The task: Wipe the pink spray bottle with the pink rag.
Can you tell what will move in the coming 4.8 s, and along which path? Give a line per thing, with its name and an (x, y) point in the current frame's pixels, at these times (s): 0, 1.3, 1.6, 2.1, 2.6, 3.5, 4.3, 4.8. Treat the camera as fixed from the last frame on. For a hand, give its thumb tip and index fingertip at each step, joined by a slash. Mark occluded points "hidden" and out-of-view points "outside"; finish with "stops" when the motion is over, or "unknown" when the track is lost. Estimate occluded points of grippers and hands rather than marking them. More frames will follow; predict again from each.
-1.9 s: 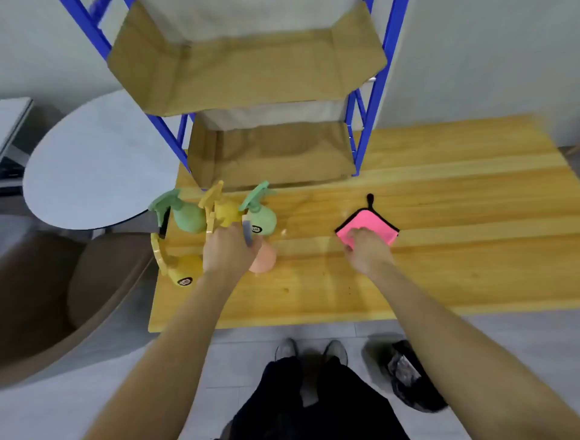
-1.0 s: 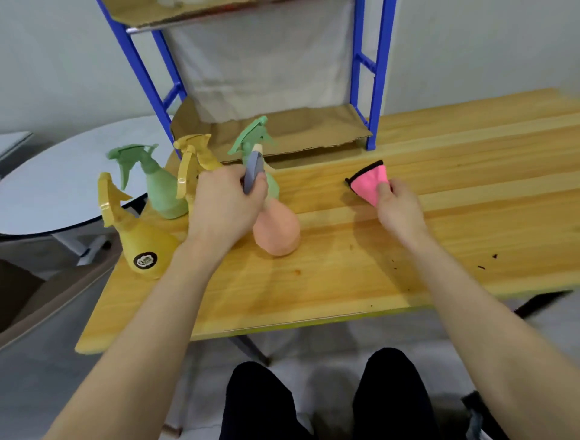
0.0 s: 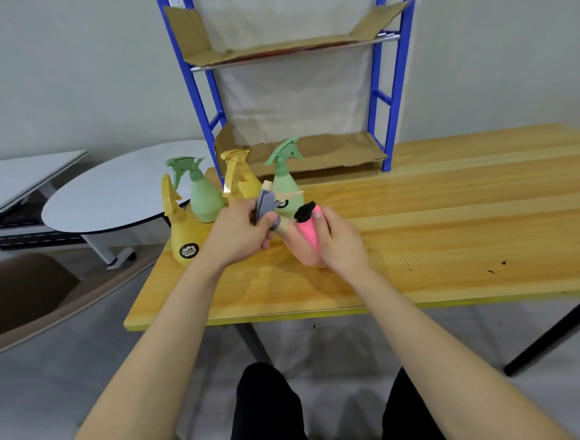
pink spray bottle: (295, 239) (291, 229) (306, 235) (290, 232) (290, 228) (266, 248) (273, 232) (303, 247)
pink rag with black trim: (308, 228) (300, 230) (314, 223) (323, 237) (330, 239) (296, 251) (294, 228) (310, 231)
left hand: (271, 213)/(271, 217) (272, 217)/(272, 223) (269, 235)/(271, 184) (275, 196)/(282, 196) (308, 165)/(281, 192) (254, 208)/(263, 199) (270, 239)/(269, 231) (272, 244)/(280, 246)
right hand: (319, 211)/(312, 224) (301, 225)/(295, 217) (324, 210)/(312, 209) (329, 219)/(321, 227) (338, 215)/(328, 226) (305, 223)/(297, 236) (289, 220)/(292, 233) (311, 216)/(313, 236)

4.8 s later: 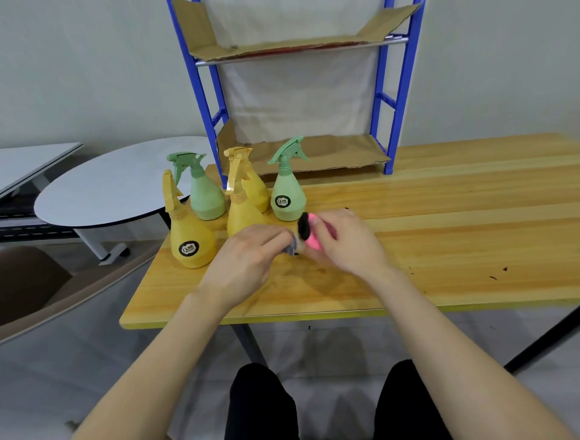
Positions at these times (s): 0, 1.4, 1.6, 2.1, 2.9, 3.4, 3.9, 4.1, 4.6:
pink spray bottle: (306, 249) (309, 240) (299, 235) (319, 242) (318, 232) (310, 225) (324, 247) (340, 250) (322, 241)
pink rag with black trim: (313, 232) (327, 228) (326, 226) (323, 221) (338, 229) (325, 228) (336, 230) (354, 233) (364, 251)
left hand: (274, 245)/(283, 246) (290, 226)/(288, 237) (288, 223)/(284, 242) (298, 232)/(297, 233) (298, 241)/(302, 208) (306, 228)/(297, 181) (303, 243)/(298, 232) (304, 247)/(308, 238) (286, 241)/(289, 233)
right hand: (315, 217)/(316, 237) (335, 221)/(334, 212) (324, 237)/(321, 220) (321, 215)/(318, 215) (343, 227)/(345, 213) (330, 221)/(328, 215) (335, 216)/(327, 225) (336, 213)/(333, 235) (361, 220)/(363, 248)

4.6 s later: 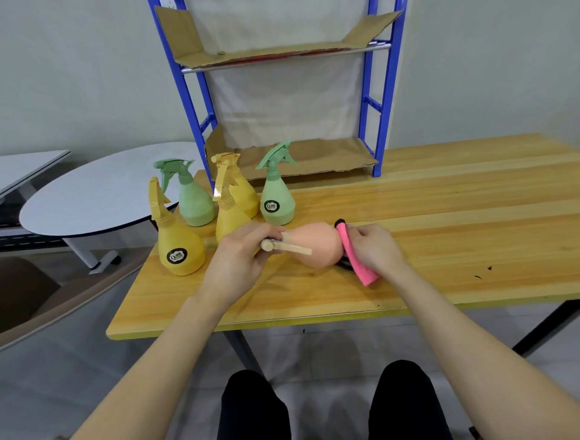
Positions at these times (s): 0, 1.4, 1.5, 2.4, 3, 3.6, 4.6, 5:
pink spray bottle: (310, 245) (281, 240) (287, 242) (321, 241) (320, 240) (333, 241) (334, 245) (338, 250)
pink rag with black trim: (353, 254) (356, 231) (363, 209) (372, 193) (360, 187) (323, 197) (345, 207) (333, 207)
left hand: (274, 246)/(277, 238) (280, 210)/(271, 193) (292, 209)/(279, 192) (338, 220)/(306, 216) (308, 176)/(317, 174) (298, 190)/(307, 181) (311, 190)/(308, 187) (305, 192)/(310, 191)
right hand: (349, 223)/(352, 251) (370, 212)/(360, 208) (379, 193)/(369, 187) (390, 178)/(378, 184) (381, 165)/(366, 166) (314, 196)/(323, 189) (344, 200)/(344, 189) (325, 201)/(325, 179)

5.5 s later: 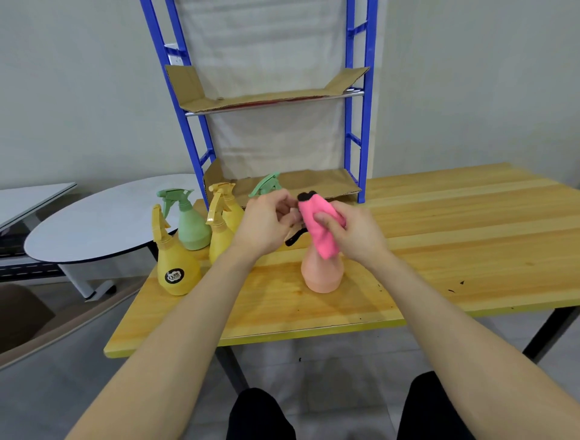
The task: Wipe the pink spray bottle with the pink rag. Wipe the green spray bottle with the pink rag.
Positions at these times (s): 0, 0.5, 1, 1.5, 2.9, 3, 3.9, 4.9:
pink spray bottle: (322, 265) (321, 261) (331, 252) (348, 213) (361, 201) stops
pink rag with black trim: (320, 224) (333, 226) (387, 236) (379, 248) (321, 251) (321, 251) (337, 243) (273, 252)
green spray bottle: (266, 186) (266, 186) (266, 186) (266, 186) (270, 220) (271, 221) (289, 234) (252, 245)
left hand: (293, 215)/(295, 212) (296, 218)/(294, 212) (304, 208)/(304, 210) (331, 176)/(330, 175) (268, 187)/(263, 188) (271, 187)/(265, 188) (271, 195)/(268, 197) (250, 249)/(244, 243)
right hand: (319, 213)/(322, 221) (336, 204)/(329, 219) (398, 235)/(387, 228) (380, 249)/(375, 246) (311, 262)/(326, 246) (316, 262)/(325, 249) (337, 228)/(343, 232) (276, 242)/(278, 246)

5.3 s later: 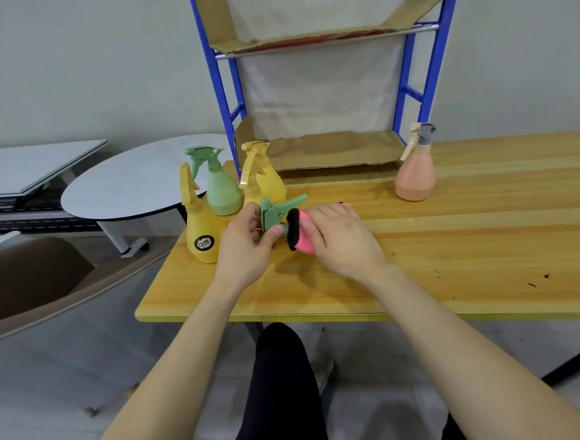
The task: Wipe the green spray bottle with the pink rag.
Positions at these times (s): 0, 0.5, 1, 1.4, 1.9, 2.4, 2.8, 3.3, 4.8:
pink rag with black trim: (303, 230) (320, 223) (338, 221) (342, 227) (339, 225) (345, 229) (350, 232) (361, 228) (332, 233)
green spray bottle: (282, 223) (310, 243) (334, 240) (315, 222) (306, 245) (318, 230) (322, 230) (336, 225) (313, 215)
left hand: (278, 227)/(271, 218) (277, 226)/(269, 224) (295, 236)/(318, 199) (317, 225)/(298, 218) (310, 196)/(306, 222) (297, 202)/(295, 235) (293, 206)/(298, 226) (317, 203)/(311, 207) (297, 200)/(291, 175)
right hand: (306, 218)/(305, 223) (330, 207)/(327, 223) (349, 211)/(340, 218) (338, 228)/(331, 209) (331, 222)/(326, 213) (350, 226)/(346, 209) (352, 238)/(354, 207) (367, 228)/(368, 202) (337, 228)/(342, 206)

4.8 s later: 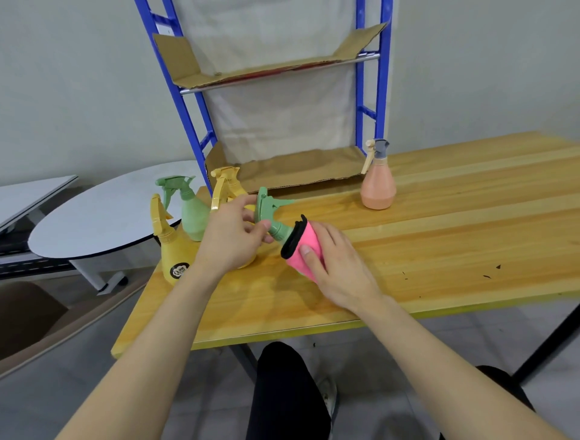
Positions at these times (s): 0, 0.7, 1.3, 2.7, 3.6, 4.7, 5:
pink rag with black trim: (304, 248) (314, 234) (345, 214) (352, 212) (361, 204) (346, 221) (348, 228)
green spray bottle: (283, 232) (310, 253) (320, 255) (321, 233) (312, 239) (321, 242) (320, 245)
left hand: (266, 220)/(259, 196) (273, 222)/(271, 211) (282, 213)/(277, 201) (309, 190)/(316, 190) (304, 193)/(306, 192) (319, 197)/(317, 190) (321, 199)/(317, 192)
right hand: (307, 243)/(311, 221) (317, 218)/(315, 234) (364, 187)/(343, 196) (341, 200)/(352, 205) (368, 182)/(371, 203) (336, 201)/(337, 192) (343, 207)/(340, 208)

